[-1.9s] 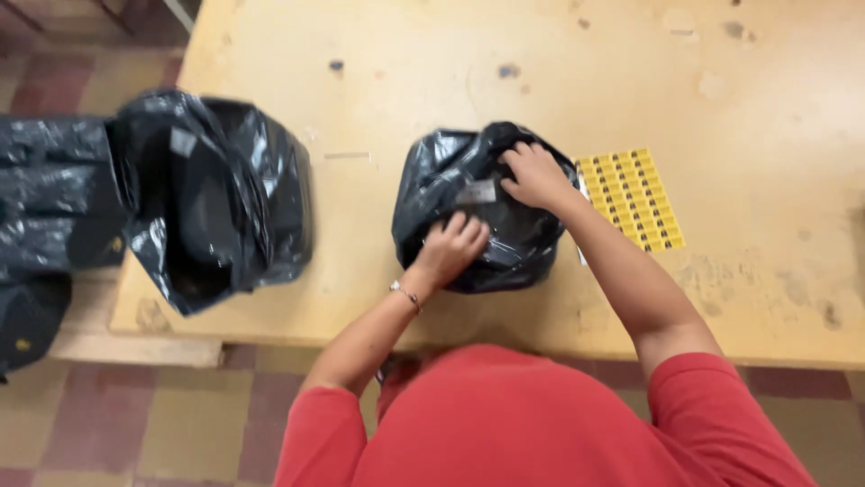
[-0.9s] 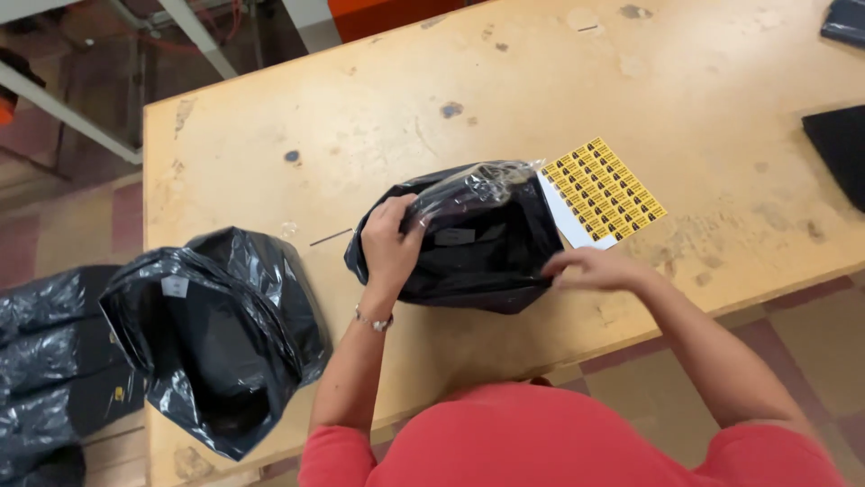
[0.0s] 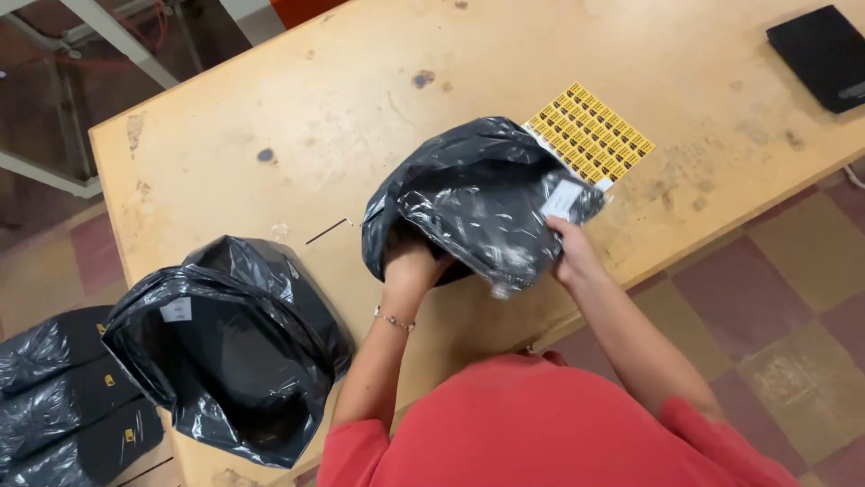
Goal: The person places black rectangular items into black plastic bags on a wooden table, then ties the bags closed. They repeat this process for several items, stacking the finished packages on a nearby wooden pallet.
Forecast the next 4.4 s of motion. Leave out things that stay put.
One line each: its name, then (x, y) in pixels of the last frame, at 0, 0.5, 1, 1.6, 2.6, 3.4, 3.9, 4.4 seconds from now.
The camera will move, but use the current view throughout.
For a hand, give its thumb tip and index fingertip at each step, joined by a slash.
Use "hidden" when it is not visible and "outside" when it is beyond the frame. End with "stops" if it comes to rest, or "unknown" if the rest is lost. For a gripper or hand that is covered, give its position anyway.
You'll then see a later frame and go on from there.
black packet in clear wrap with white label: (500, 226) (498, 194) (467, 221) stops
black packet in clear wrap with white label: (236, 368) (236, 368) (236, 368) (236, 368) (236, 368) (253, 381) (257, 371) (193, 438)
left hand: (457, 251)/(425, 244) (449, 276)/(450, 272) (446, 218)/(423, 227) (418, 257)/(405, 267) (263, 337)/(215, 330) (236, 381)/(238, 385) (236, 362)/(233, 368) outside
right hand: (540, 215)/(537, 219) (481, 197)/(487, 186) (555, 190)/(559, 192) (507, 176)/(479, 176) (293, 352)/(275, 344) (303, 349)/(321, 308) (309, 347)/(320, 303) (373, 372)/(322, 361)

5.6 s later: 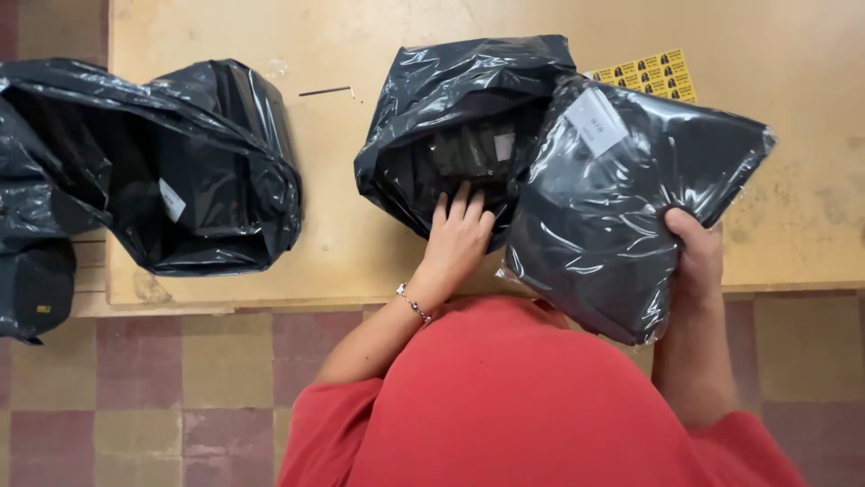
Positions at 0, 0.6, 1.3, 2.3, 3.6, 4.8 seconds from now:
black plastic bag: (459, 135) (466, 116) (456, 119) (489, 106) (495, 70) (563, 156)
black packet in clear wrap with white label: (624, 203) (551, 229) (539, 140) (477, 110) hidden (542, 181)
left hand: (487, 225)/(483, 223) (528, 156)/(509, 118) (452, 58)/(440, 38) (569, 181)/(558, 171) outside/(331, 9) (420, 81)/(431, 71)
right hand: (671, 214)/(677, 180) (536, 158)/(521, 165) (594, 123)/(586, 124) (522, 107)/(540, 91) (520, 115)/(536, 115) (703, 11)/(674, 4)

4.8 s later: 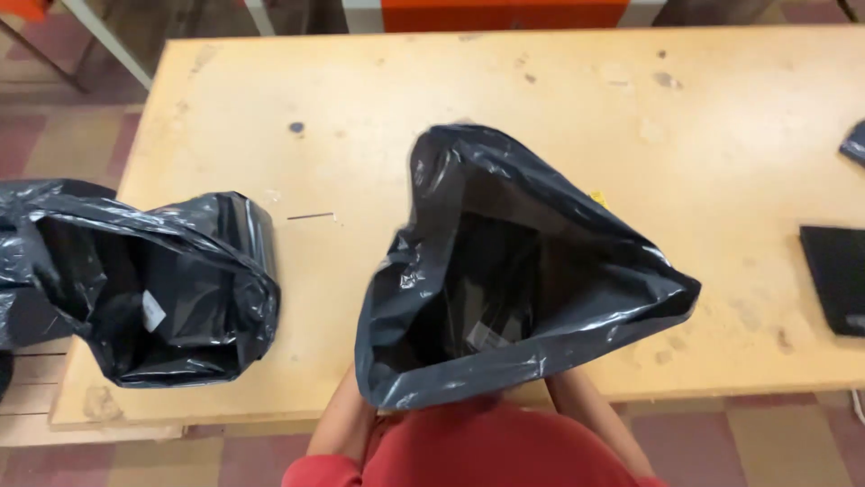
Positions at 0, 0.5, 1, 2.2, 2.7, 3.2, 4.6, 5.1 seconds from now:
black plastic bag: (507, 271) (464, 222) (465, 231) (450, 236) (443, 225) (450, 248) (459, 262) (466, 238)
left hand: (390, 210)/(401, 202) (389, 206)/(390, 198) (387, 150)/(378, 137) (309, 188)/(285, 189) (235, 118)/(223, 125) (459, 217)/(420, 109) (451, 271)/(455, 252) (390, 231)/(393, 230)
right hand: (589, 172)/(568, 167) (217, 162)/(193, 161) (446, 109)/(428, 108) (571, 186)/(623, 183) (598, 132)/(658, 140) (453, 241)/(457, 86) (422, 236)/(414, 227) (330, 223)/(335, 209)

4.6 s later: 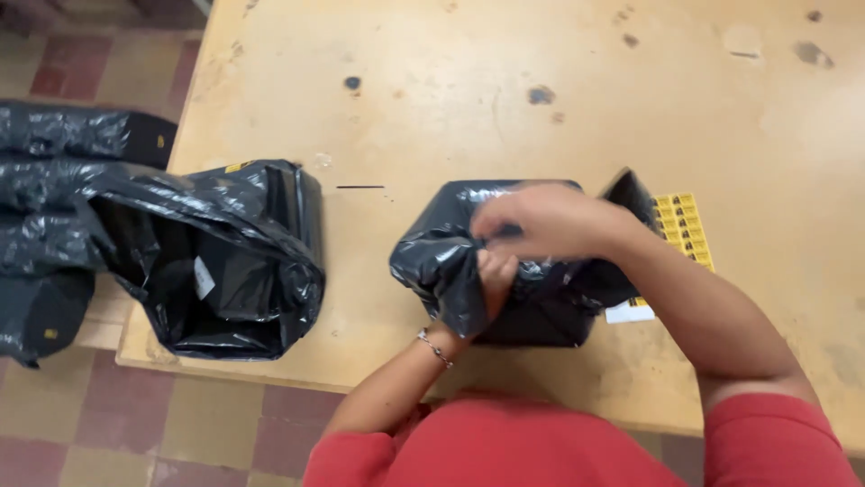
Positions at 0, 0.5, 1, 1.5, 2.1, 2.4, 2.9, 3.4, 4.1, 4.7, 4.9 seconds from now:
black plastic bag: (520, 268) (535, 249) (541, 256) (524, 257) (531, 264) (526, 267) (524, 268) (542, 255) (531, 249) stops
thin dark metal pick: (359, 187) (359, 187) (358, 189) (433, 189) (581, 190) (558, 200) (581, 208) (556, 343) (652, 319) (663, 341) (668, 350)
left hand: (510, 275)/(517, 256) (449, 226)/(452, 225) (515, 260)/(520, 265) (523, 257)/(524, 264) (513, 272)/(528, 259) (500, 279)/(518, 257) (497, 276)/(517, 252) (519, 256)/(508, 242) (517, 247)/(498, 240) (510, 245)/(499, 236) (513, 243)/(511, 234)
right hand: (488, 252)/(479, 236) (383, 193)/(389, 177) (382, 180)/(374, 170) (549, 233)/(551, 233) (584, 163)/(589, 149) (553, 184)/(551, 172) (601, 165)/(600, 168) (573, 384)/(576, 380) (655, 324)/(654, 319) (605, 252)/(628, 216) (700, 247)/(735, 234)

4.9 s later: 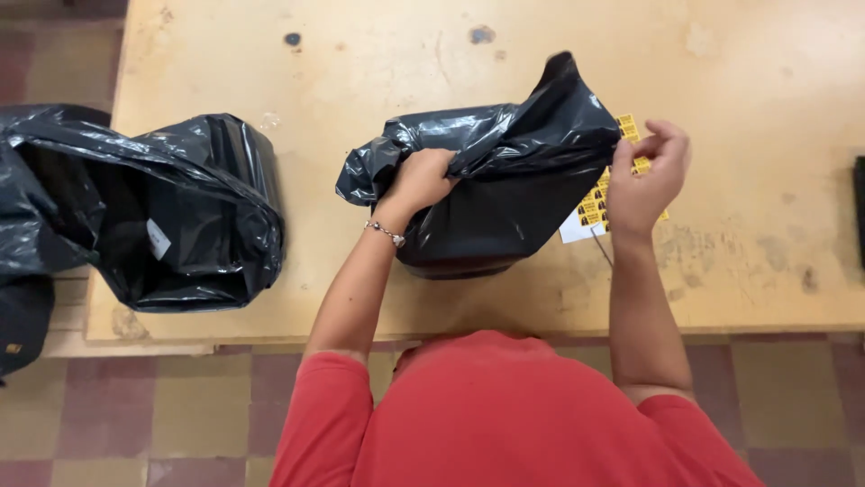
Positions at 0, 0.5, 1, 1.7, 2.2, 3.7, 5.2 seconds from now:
black plastic bag: (476, 183) (472, 183) (465, 189) (464, 186) (460, 190) (454, 186) (470, 194)
left hand: (459, 174)/(458, 167) (435, 181)/(433, 184) (425, 192)/(413, 187) (439, 195)/(434, 187) (433, 185)/(404, 191) (432, 181)/(415, 184) (428, 183)/(392, 199)
right hand: (623, 142)/(649, 121) (491, 179)/(497, 178) (487, 184)/(496, 176) (479, 189)/(488, 180) (479, 171)/(492, 173) (494, 173)/(502, 174) (541, 166)/(552, 210)

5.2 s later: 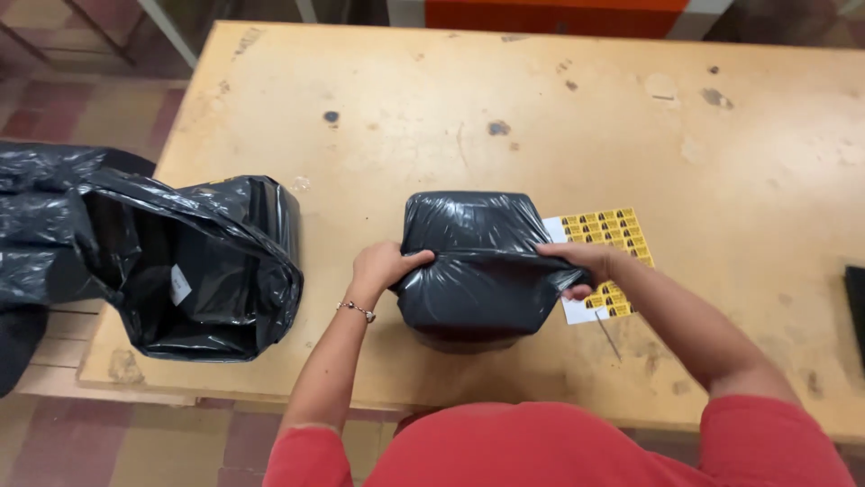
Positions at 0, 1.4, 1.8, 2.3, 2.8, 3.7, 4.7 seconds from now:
black plastic bag: (476, 266) (452, 303) (442, 310) (445, 310) (450, 307) (451, 301) (454, 293)
left hand: (438, 254)/(402, 265) (477, 318)/(464, 314) (441, 271)/(435, 272) (462, 266)/(460, 239) (442, 306)/(445, 303) (444, 315)/(443, 301) (454, 283)/(454, 310)
right hand: (543, 246)/(552, 289) (420, 279)/(417, 282) (464, 289)/(471, 289) (457, 293)/(466, 298) (460, 301)/(461, 294) (456, 302)/(454, 299) (475, 295)/(483, 309)

